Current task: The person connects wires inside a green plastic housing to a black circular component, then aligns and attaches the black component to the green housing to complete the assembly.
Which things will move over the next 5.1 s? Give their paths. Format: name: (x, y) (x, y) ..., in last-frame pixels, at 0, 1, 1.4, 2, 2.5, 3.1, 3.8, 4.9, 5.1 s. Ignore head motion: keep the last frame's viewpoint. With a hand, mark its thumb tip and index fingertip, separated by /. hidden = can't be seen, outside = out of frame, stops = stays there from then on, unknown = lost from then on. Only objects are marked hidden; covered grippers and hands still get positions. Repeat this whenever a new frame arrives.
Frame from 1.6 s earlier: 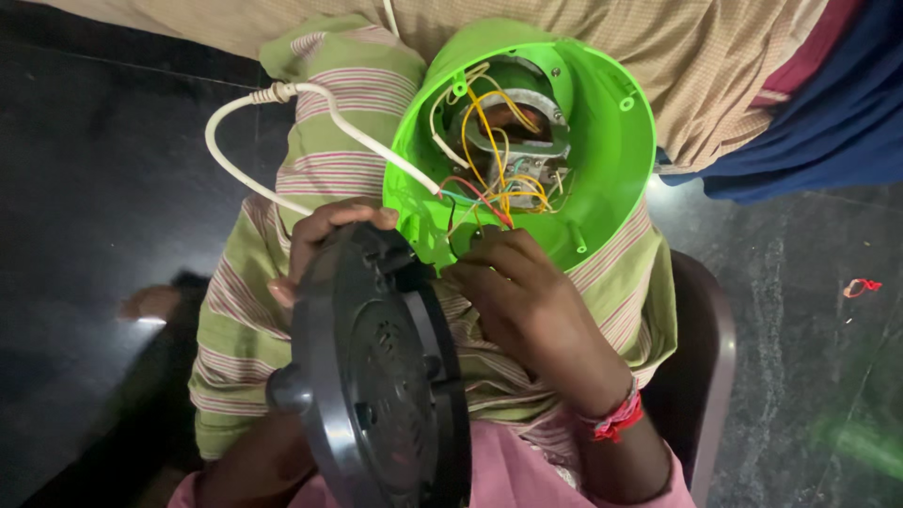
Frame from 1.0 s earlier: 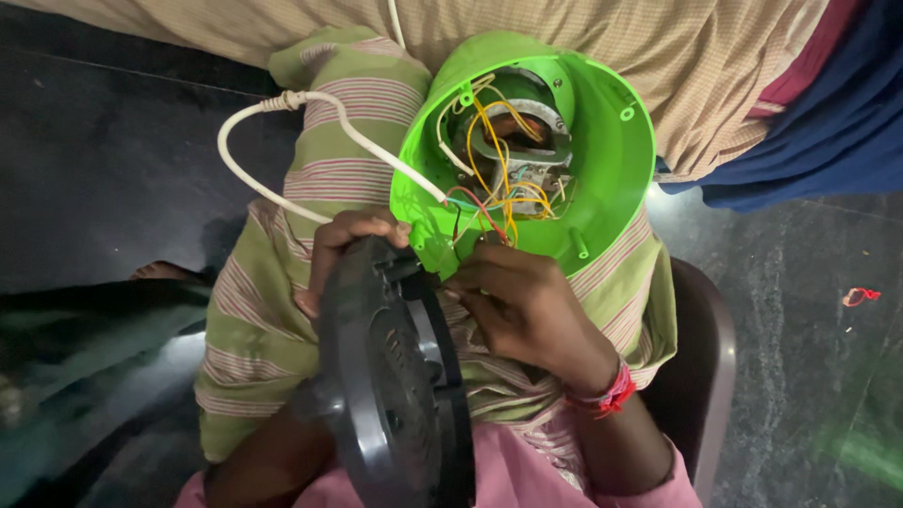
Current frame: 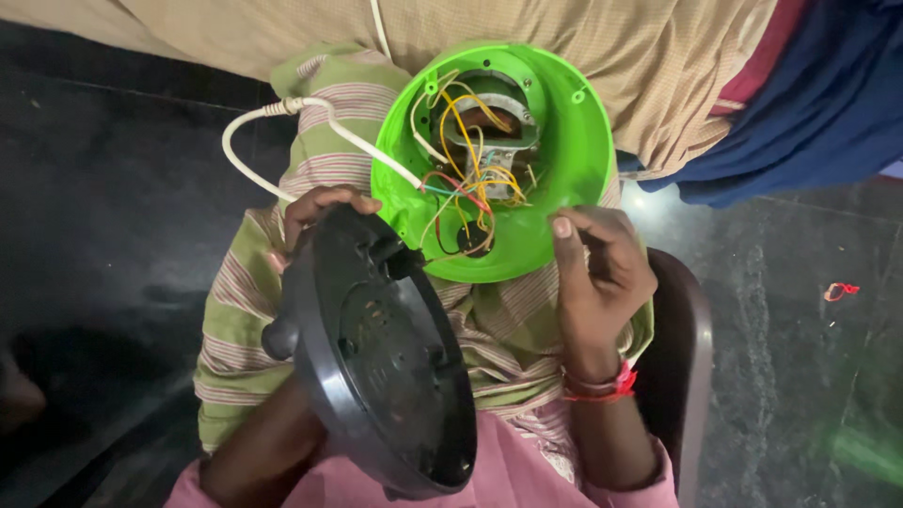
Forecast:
black round vented base cover: (378, 350) (488, 276) (514, 239) (609, 186) (520, 177) (506, 199) (498, 182) (493, 192) (483, 203)
green plastic motor housing: (491, 161) (491, 161) (491, 161) (443, 184) (396, 116) (482, 97) (483, 61) (509, 39) (482, 38)
left hand: (330, 229)/(341, 196) (376, 205)/(368, 161) (334, 192)/(348, 161) (340, 240)/(354, 203) (414, 272)/(382, 211) (397, 263)/(371, 213) (386, 245)/(365, 227) (388, 242)/(352, 184) (356, 229)/(354, 177)
right hand: (563, 224)/(570, 215) (681, 363)/(620, 258) (623, 275)/(620, 217) (678, 263)/(650, 226) (602, 259)/(600, 227) (556, 267)/(590, 252) (571, 260)/(597, 248) (574, 242)/(639, 188) (560, 210)/(620, 135)

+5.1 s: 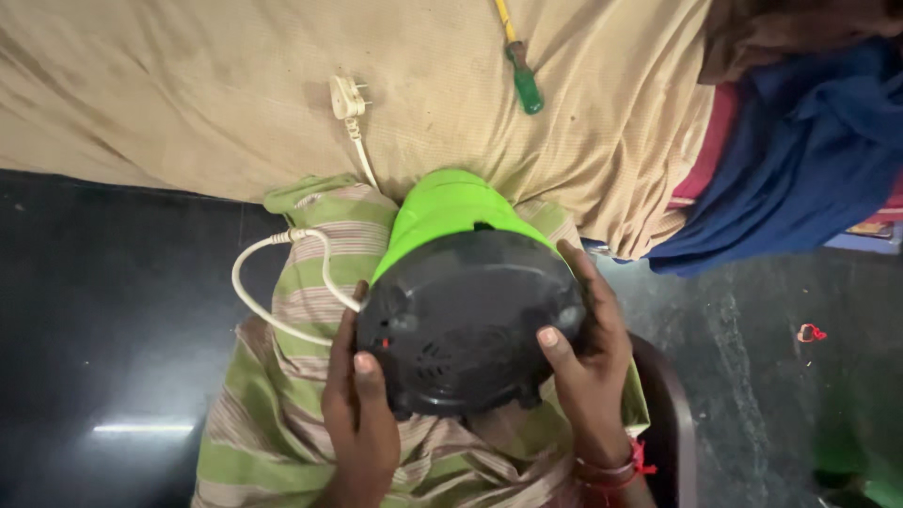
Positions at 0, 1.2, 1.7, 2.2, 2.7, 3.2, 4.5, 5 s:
black round vented base cover: (471, 322) (489, 349) (496, 349) (473, 305) (479, 307) (486, 335) (488, 336) (572, 406)
green plastic motor housing: (459, 214) (473, 266) (481, 260) (459, 229) (439, 207) (450, 230) (450, 233) (454, 264)
left hand: (363, 358)/(357, 305) (400, 374)/(372, 331) (400, 365)/(396, 337) (369, 344)/(366, 303) (327, 331)/(359, 278) (391, 352)/(361, 287) (399, 377)/(363, 308) (302, 384)/(346, 322)
right hand: (538, 323)/(580, 255) (543, 363)/(562, 276) (551, 356)/(562, 270) (530, 300)/(564, 253) (571, 291)/(572, 266) (586, 342)/(579, 311) (605, 351)/(600, 334) (708, 347)/(667, 334)

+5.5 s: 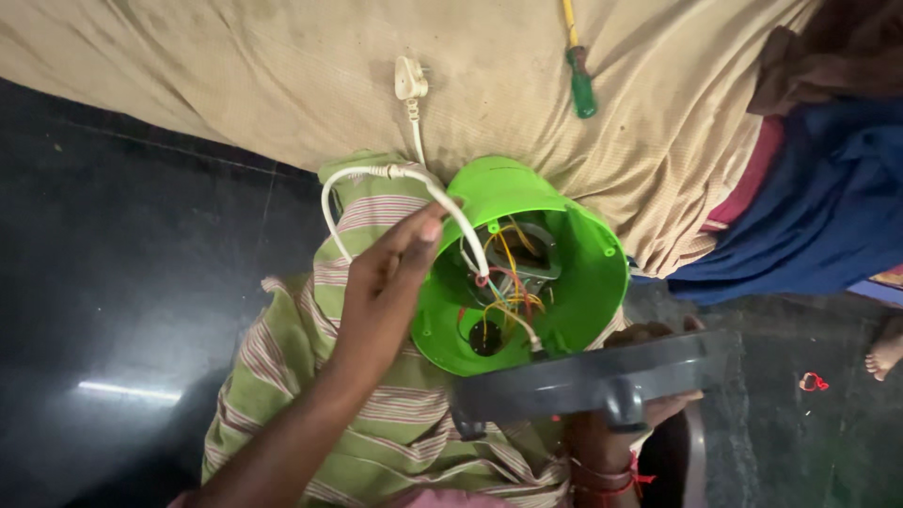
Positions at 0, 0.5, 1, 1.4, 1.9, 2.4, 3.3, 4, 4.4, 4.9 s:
black round vented base cover: (586, 378) (543, 349) (539, 356) (535, 325) (529, 326) (518, 308) (522, 290) (560, 257) (552, 254) (552, 261)
green plastic motor housing: (519, 271) (519, 271) (519, 271) (494, 222) (488, 219) (478, 210) (469, 202) (522, 387) (521, 384) (524, 392)
white power cord with plug: (388, 171) (466, 145) (424, 159) stops
left hand: (432, 232)/(444, 200) (589, 222)/(575, 194) (442, 189)/(463, 201) (467, 350)/(421, 288) (456, 342)/(409, 291) (446, 331)/(400, 293) (441, 319)/(407, 273) (450, 272)/(447, 179) (391, 241)/(457, 178) (441, 253)/(450, 189)
right hand: (705, 394)/(687, 331) (651, 385)/(635, 364) (646, 387)/(615, 354) (637, 371)/(620, 343) (618, 366)/(640, 362) (627, 332)/(620, 313) (620, 302)/(611, 280) (662, 260)/(653, 220) (651, 250)/(633, 220) (648, 255)/(638, 214)

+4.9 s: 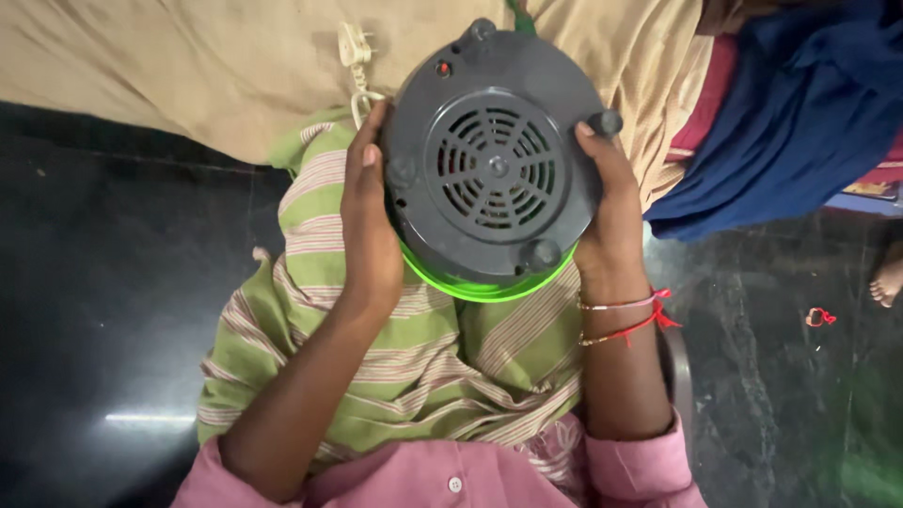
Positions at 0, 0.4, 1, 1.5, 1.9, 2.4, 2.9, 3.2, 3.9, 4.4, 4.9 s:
black round vented base cover: (494, 155) (498, 156) (524, 110) (562, 102) (547, 148) (564, 190) (513, 81) (488, 69) (488, 172) (480, 173) (442, 184)
green plastic motor housing: (487, 286) (463, 282) (469, 239) (460, 230) (410, 185) (507, 281) stops
left hand: (369, 146)/(381, 104) (349, 173)/(375, 109) (302, 163)/(375, 66) (306, 150)/(396, 42) (353, 142)/(388, 125) (433, 148)/(446, 117) (402, 105)/(421, 98) (445, 165)/(434, 141) (388, 311)/(395, 265) (397, 92)/(388, 64) (375, 102)/(364, 60)
right hand: (588, 130)/(575, 100) (665, 111)/(577, 93) (740, 5)/(586, 48) (764, 4)/outside (690, 72)/(639, 60) (541, 137)/(470, 69) outside (676, 107)/(625, 65) (590, 195)/(597, 119) (645, 155)/(585, 120) (573, 213)/(557, 135)

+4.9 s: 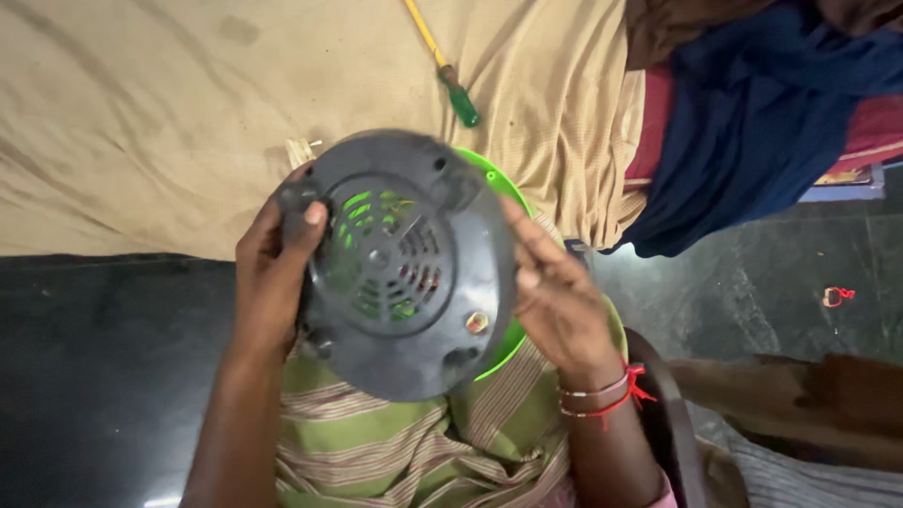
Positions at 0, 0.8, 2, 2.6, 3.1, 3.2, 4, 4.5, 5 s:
black round vented base cover: (402, 264) (372, 302) (412, 241) (421, 229) (447, 238) (447, 242) (436, 237) (425, 292) (388, 328)
left hand: (320, 210)/(311, 170) (306, 258)/(287, 192) (312, 166)/(339, 153) (303, 172)/(337, 167) (307, 198)/(329, 148) (311, 198)/(340, 150) (357, 199)/(335, 132) (358, 258)/(334, 183) (300, 300)/(303, 225)
right hand: (521, 276)/(498, 199) (507, 366)/(506, 314) (566, 294)/(544, 205) (528, 299)/(543, 188) (582, 226)/(557, 194) (582, 228)/(556, 194) (530, 268)/(543, 188) (529, 296)/(538, 250) (484, 154)/(472, 146)

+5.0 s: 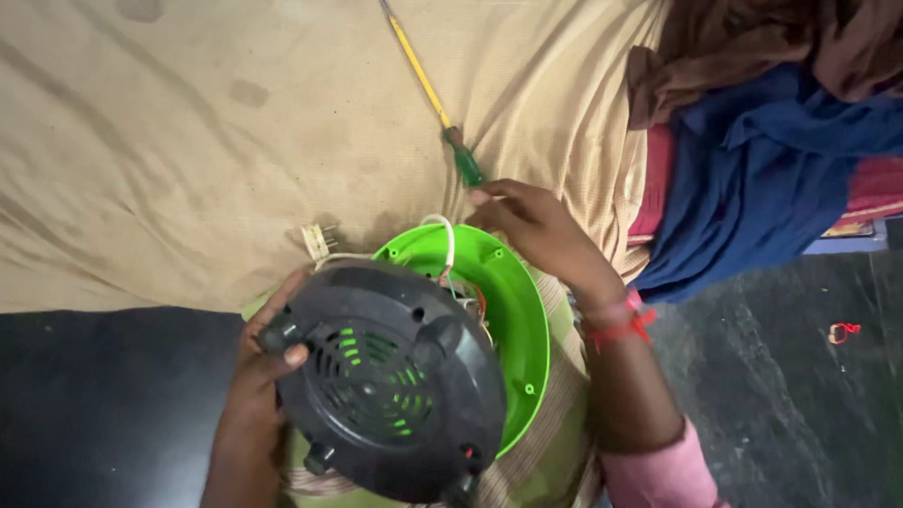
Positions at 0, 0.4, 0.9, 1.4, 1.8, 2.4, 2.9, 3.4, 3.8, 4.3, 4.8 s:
black round vented base cover: (389, 378) (392, 394) (380, 398) (383, 403) (387, 399) (396, 400) (386, 402) stops
white power cord with plug: (437, 220) (441, 233) (399, 218) (387, 205) (400, 201) (424, 226) (394, 213) (445, 234) (436, 232) (433, 239) (454, 232)
left hand: (302, 353)/(307, 276) (301, 370)/(309, 293) (294, 376)/(297, 304) (300, 384)/(302, 309) (310, 377)/(307, 304) (323, 377)/(321, 303) (307, 373)/(302, 302) (293, 367)/(295, 297) (293, 365)/(295, 296) (297, 369)/(296, 299) (299, 371)/(299, 302)
right hand: (481, 208)/(469, 200) (422, 220)/(407, 227) (468, 241)/(455, 221) (470, 290)/(434, 184) (452, 279)/(443, 227) (459, 264)/(449, 225) (446, 241)/(414, 200) (460, 260)/(450, 233) (459, 249)/(452, 231) (431, 254)/(443, 233) (442, 229)/(435, 217)

